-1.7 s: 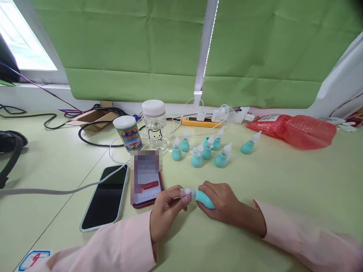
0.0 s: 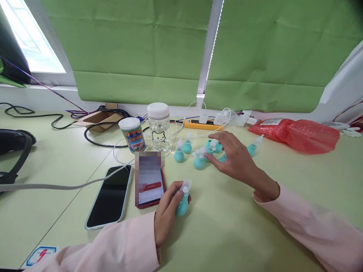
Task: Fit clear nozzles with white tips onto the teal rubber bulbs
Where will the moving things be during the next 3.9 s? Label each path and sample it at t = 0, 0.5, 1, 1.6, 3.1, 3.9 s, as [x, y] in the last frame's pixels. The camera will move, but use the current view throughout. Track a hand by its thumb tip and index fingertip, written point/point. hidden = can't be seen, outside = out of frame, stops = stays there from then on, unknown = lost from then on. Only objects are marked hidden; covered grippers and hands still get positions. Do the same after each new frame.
clear nozzle base: [186, 187] [188, 189] [190, 193] [191, 192] [188, 189] [191, 196]
teal bulb with clear nozzle: hidden hidden hidden [221, 176] [244, 164] [244, 164]
teal bulb with clear nozzle: [199, 162] [199, 162] [199, 162] [199, 165] hidden [210, 162]
left hand: [184, 189]/[191, 190] [190, 196]/[191, 193] [192, 200]/[192, 196] [192, 200]/[193, 195] [191, 195]/[189, 191] [196, 201]/[194, 196]
right hand: [207, 154]/[209, 139] [195, 155]/[196, 156] [196, 154]/[196, 158] [194, 157]/[202, 157] [197, 157]/[191, 155] [206, 196]/[199, 185]

